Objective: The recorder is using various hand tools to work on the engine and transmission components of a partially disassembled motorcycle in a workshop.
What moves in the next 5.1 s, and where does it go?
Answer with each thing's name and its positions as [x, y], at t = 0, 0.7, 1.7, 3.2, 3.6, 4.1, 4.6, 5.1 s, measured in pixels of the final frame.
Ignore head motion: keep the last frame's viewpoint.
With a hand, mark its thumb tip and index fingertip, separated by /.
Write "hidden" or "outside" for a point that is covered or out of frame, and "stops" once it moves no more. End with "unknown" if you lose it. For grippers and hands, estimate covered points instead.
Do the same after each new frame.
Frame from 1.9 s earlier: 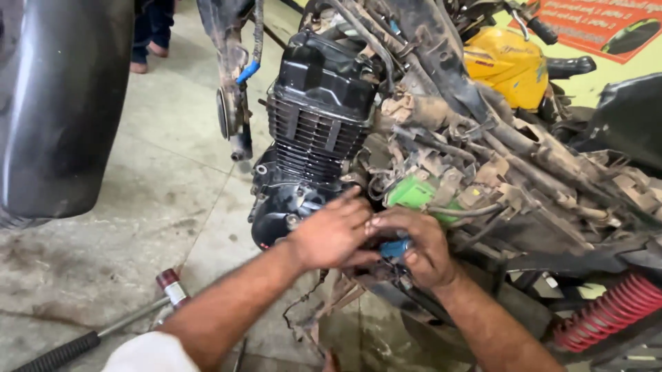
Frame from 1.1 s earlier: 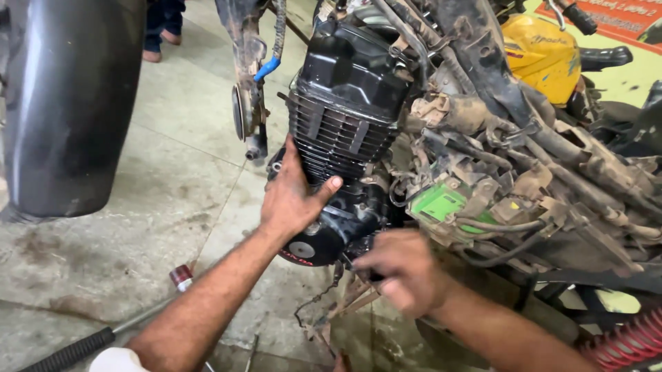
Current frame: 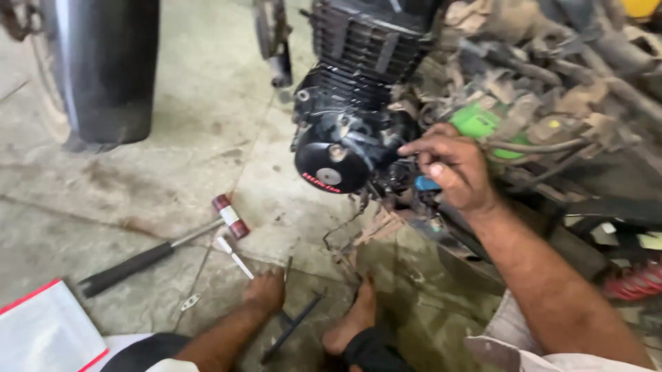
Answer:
red-headed mallet with black grip: [178, 244] [178, 244] [178, 244] [178, 244] [178, 244] [178, 244] [202, 237] [331, 255]
long metal bolt: [287, 273] [367, 246] [388, 228] [383, 218] [379, 222] stops
left hand: [278, 287]/[277, 281] [359, 273]/[361, 276] [384, 232]/[393, 235] [384, 220]/[385, 220] [374, 237]/[383, 240] [233, 239]/[228, 237] [173, 260]/[166, 256] [276, 280]/[276, 269]

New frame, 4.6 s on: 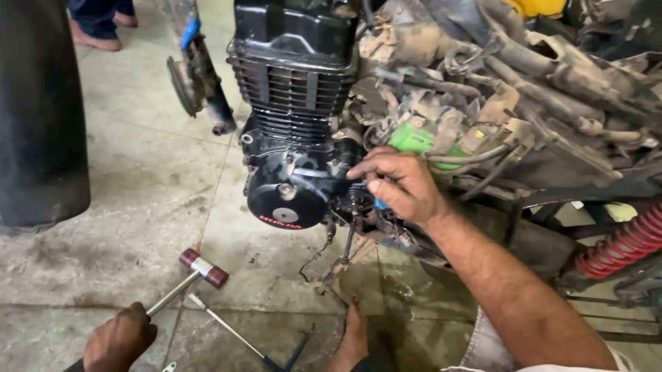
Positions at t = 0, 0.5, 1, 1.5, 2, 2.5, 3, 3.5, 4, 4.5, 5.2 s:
red-headed mallet with black grip: [160, 303] [281, 314] [295, 278] [299, 282] [304, 281] [299, 284] [290, 284] [287, 287] [299, 274] [297, 255] [296, 276]
blue-handled screwdriver: [381, 203] [384, 197] [382, 190] [380, 188] [379, 191] [377, 191] [379, 184] stops
left hand: [147, 322]/[139, 318] [257, 321]/[256, 309] [274, 298]/[272, 290] [280, 307]/[275, 296] [288, 308]/[283, 298] [286, 306]/[282, 299] [285, 299]/[283, 289] [289, 298]/[285, 293] [297, 302]/[292, 296] [294, 288]/[289, 285] [294, 301]/[288, 296]
right hand: [372, 185]/[356, 175] [378, 181]/[360, 170] [377, 179]/[359, 169] [377, 177]/[360, 168] stops

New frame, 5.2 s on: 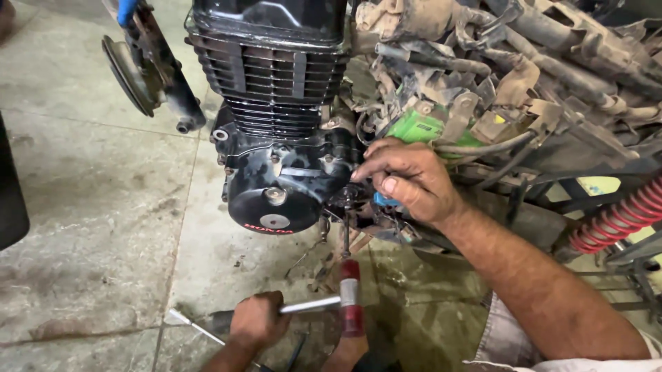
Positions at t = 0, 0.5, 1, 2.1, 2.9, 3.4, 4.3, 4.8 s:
red-headed mallet with black grip: [295, 308] [300, 314] [299, 326] [296, 318] [291, 321] [294, 297] [288, 329] [295, 309]

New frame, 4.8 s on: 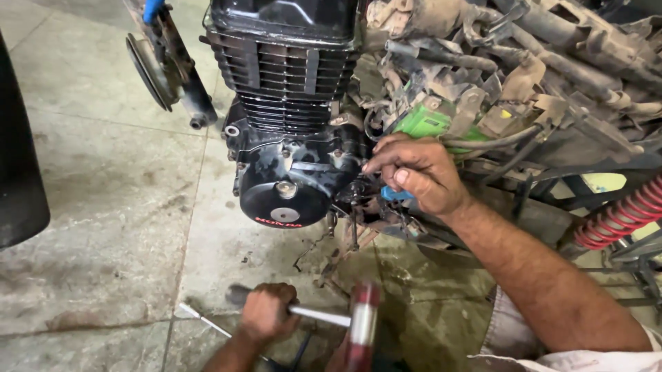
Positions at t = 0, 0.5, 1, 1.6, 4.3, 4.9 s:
red-headed mallet with black grip: [304, 311] [297, 309] [278, 356] [393, 363] [409, 328] [388, 294]
blue-handled screwdriver: [394, 193] [394, 195] [416, 194] [426, 191] hidden hidden
left hand: [296, 311]/[291, 304] [290, 309]/[282, 304] [259, 350]/[258, 342] [418, 216]/[408, 167] [414, 189]/[414, 166] [420, 192]/[424, 168]
right hand: [397, 179]/[371, 171] [399, 177]/[370, 170] [421, 172]/[375, 167] [446, 185]/[414, 126] [351, 362]/[355, 363] [393, 303]/[401, 302]

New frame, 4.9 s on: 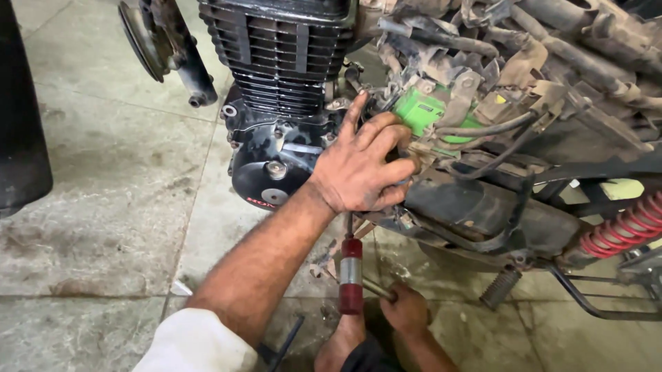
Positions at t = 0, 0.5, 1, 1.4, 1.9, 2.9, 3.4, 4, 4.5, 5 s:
red-headed mallet with black grip: [381, 292] [385, 309] [380, 300] [378, 289] [390, 310] [381, 304] [383, 270] [378, 265] [378, 284] [378, 267]
right hand: [383, 301]/[392, 301] [390, 299]/[390, 296] [386, 292]/[389, 292] [380, 295]/[387, 289] [388, 296]/[395, 295] [383, 291]/[388, 286] [384, 278]/[390, 276] [380, 275]/[385, 272] [378, 281]/[384, 271] [375, 276]/[381, 271]

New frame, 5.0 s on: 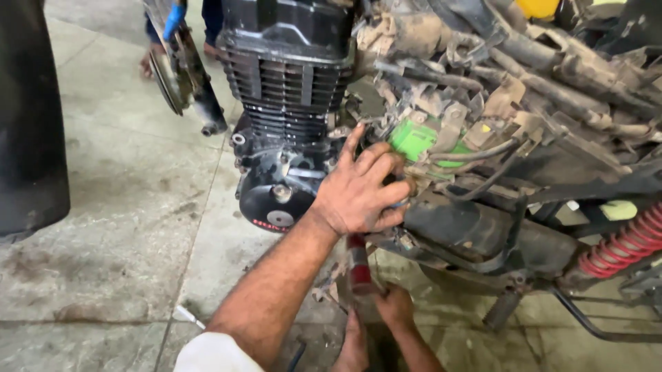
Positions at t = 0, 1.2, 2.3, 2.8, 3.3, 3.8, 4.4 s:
red-headed mallet with black grip: [376, 286] [376, 290] [376, 309] [401, 342] outside [414, 365] outside
blue-handled screwdriver: hidden hidden [403, 204] [428, 287] outside outside [145, 365]
left hand: [401, 211]/[404, 187] [401, 215]/[406, 188] [404, 213]/[407, 188] [426, 277]/[432, 265] [217, 355]/[221, 343] [198, 346]/[208, 336] [193, 327]/[197, 322]
right hand: [373, 295]/[379, 290] [372, 293]/[381, 295] [378, 314]/[391, 311] unknown

